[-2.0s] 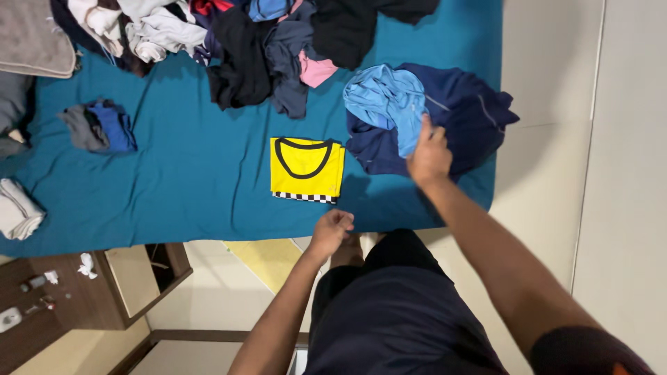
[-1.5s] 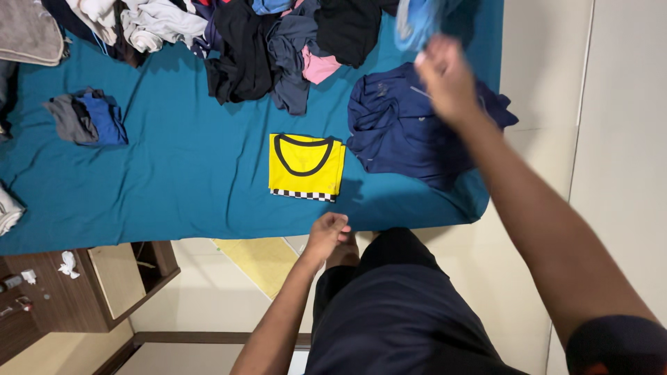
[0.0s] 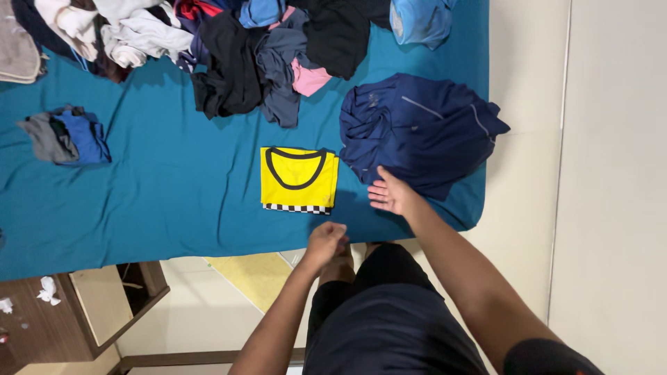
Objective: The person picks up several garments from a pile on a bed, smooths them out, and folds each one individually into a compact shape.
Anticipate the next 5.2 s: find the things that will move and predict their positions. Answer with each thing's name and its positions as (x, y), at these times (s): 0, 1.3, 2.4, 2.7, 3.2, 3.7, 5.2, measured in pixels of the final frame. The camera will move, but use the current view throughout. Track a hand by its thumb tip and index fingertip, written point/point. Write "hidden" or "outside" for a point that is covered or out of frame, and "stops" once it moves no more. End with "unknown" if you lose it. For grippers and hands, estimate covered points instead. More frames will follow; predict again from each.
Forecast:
navy blue T-shirt: (420, 132) outside outside outside outside outside (138, 215)
left hand: (343, 226)/(344, 230) outside outside outside outside outside (132, 265)/(116, 256)
right hand: (379, 167)/(374, 182) outside outside outside outside (20, 220)/outside (81, 289)/(97, 277)

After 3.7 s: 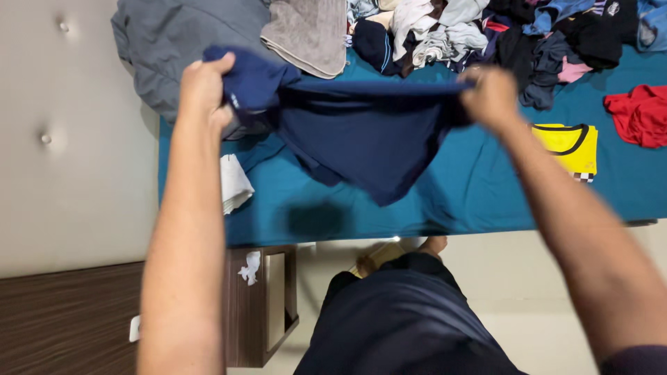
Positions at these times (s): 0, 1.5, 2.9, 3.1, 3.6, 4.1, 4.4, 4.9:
navy blue T-shirt: (360, 125) (361, 190) (354, 143) (353, 119) (331, 114) (353, 128) (323, 114) (337, 115)
left hand: (230, 54)/(232, 50) (340, 234)/(324, 225) (327, 97)/(325, 81) (249, 76)/(261, 52) (148, 106)/(141, 111) (323, 73)/(324, 64) (204, 63)/(207, 45) (167, 77)/(174, 85)
right hand: (468, 90)/(459, 79) (412, 187)/(411, 187) (367, 112)/(373, 86) (425, 71)/(414, 53) (500, 23)/(493, 9) (342, 100)/(339, 65) (417, 71)/(412, 52) outside

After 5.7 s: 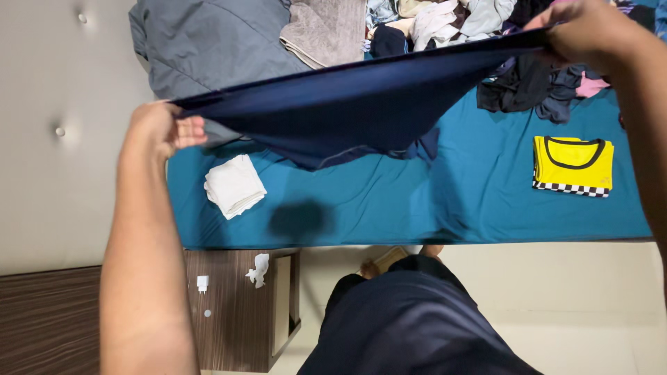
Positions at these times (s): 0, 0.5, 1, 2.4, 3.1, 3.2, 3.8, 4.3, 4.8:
navy blue T-shirt: (354, 104) (361, 120) (361, 131) (471, 213) (456, 234) (451, 224) (447, 201) stops
stack of folded gray and blue garments: hidden hidden hidden (360, 131) (360, 131) (360, 131) (366, 124) (313, 139) (264, 166)
left hand: (175, 110)/(184, 106) (179, 112)/(189, 97) (212, 136)/(206, 102) (311, 220)/(318, 207) (378, 135)/(376, 133) (386, 136)/(380, 129) (362, 130)/(346, 127) (310, 147)/(303, 139) (258, 173)/(240, 170)
right hand: (541, 38)/(526, 41) (565, 25)/(554, 22) (582, 42)/(570, 50) (607, 148)/(590, 157) (561, 130)/(556, 139) (541, 123)/(546, 135) (368, 124)/(383, 118) (313, 140)/(313, 124) (270, 170)/(282, 154)

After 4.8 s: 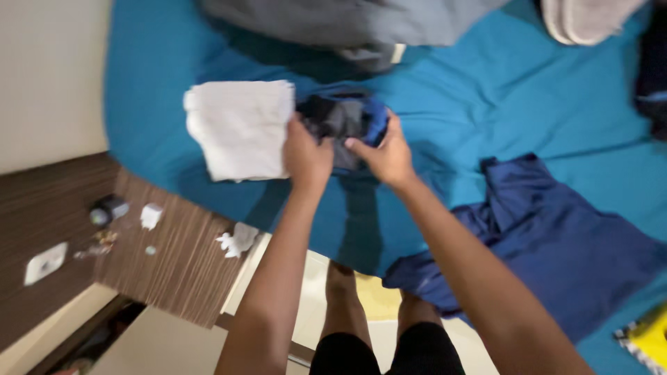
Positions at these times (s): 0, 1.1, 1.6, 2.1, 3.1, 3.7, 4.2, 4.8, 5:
navy blue T-shirt: (542, 250) (535, 304) (524, 231) (505, 230) outside outside (530, 224) (587, 214) (564, 207)
stack of folded gray and blue garments: (343, 127) (377, 148) stops
left hand: (327, 138)/(297, 113) (538, 163)/(524, 174) (658, 42)/outside (433, 292)/(411, 281) outside (467, 263)/(457, 265) (399, 303)/(387, 297) (445, 183)/(441, 194) (433, 231)/(420, 214)
right hand: (351, 145)/(384, 115) outside outside (597, 364)/(611, 374) outside outside outside outside (648, 352)/(643, 346)

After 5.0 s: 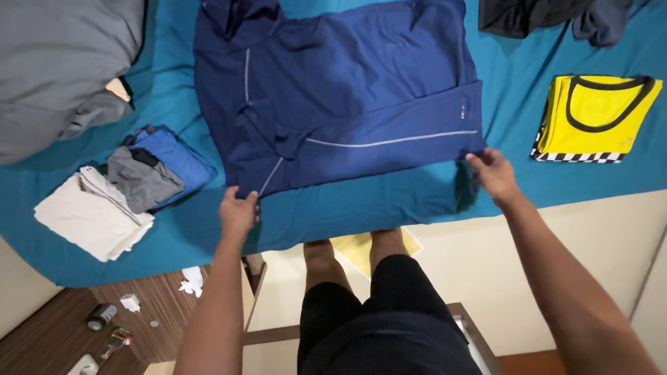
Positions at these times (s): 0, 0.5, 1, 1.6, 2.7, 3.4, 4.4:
navy blue T-shirt: (344, 99) (359, 105) (357, 121) (345, 127) (357, 128) stops
left hand: (255, 193)/(244, 188) (251, 211)/(242, 203) (262, 221)/(250, 220) (255, 225)/(245, 220) (260, 224)/(251, 220) (353, 190)/(336, 153) (410, 82)/(406, 57)
right hand: (471, 154)/(476, 150) (488, 168)/(491, 174) (349, 188)/(356, 169) (301, 143)/(303, 127) (334, 218)/(327, 193) (517, 117)/(532, 98) (503, 47)/(514, 45)

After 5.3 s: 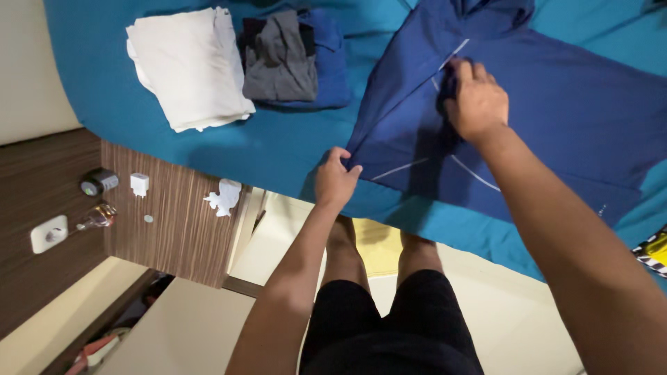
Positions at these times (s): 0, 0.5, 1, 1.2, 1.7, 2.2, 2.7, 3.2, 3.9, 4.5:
navy blue T-shirt: (505, 120) (514, 128) (543, 139) (543, 139) (543, 139) (521, 138) (518, 142) (540, 140) (551, 138) (580, 131)
left hand: (358, 164)/(346, 157) (349, 182)/(343, 172) (354, 174)/(357, 165) (432, 205)/(438, 176) (438, 204)/(439, 163) (378, 165)/(384, 165) (369, 154)/(384, 172) (391, 173)/(383, 185) (494, 104)/(511, 60) (515, 20)/outside
right hand: (451, 100)/(457, 70) (505, 177)/(521, 154) (434, 210)/(438, 186) (435, 217)/(442, 190) (594, 242)/(616, 232) (451, 116)/(455, 80) (461, 207)/(462, 194) (455, 212)/(467, 193) outside outside

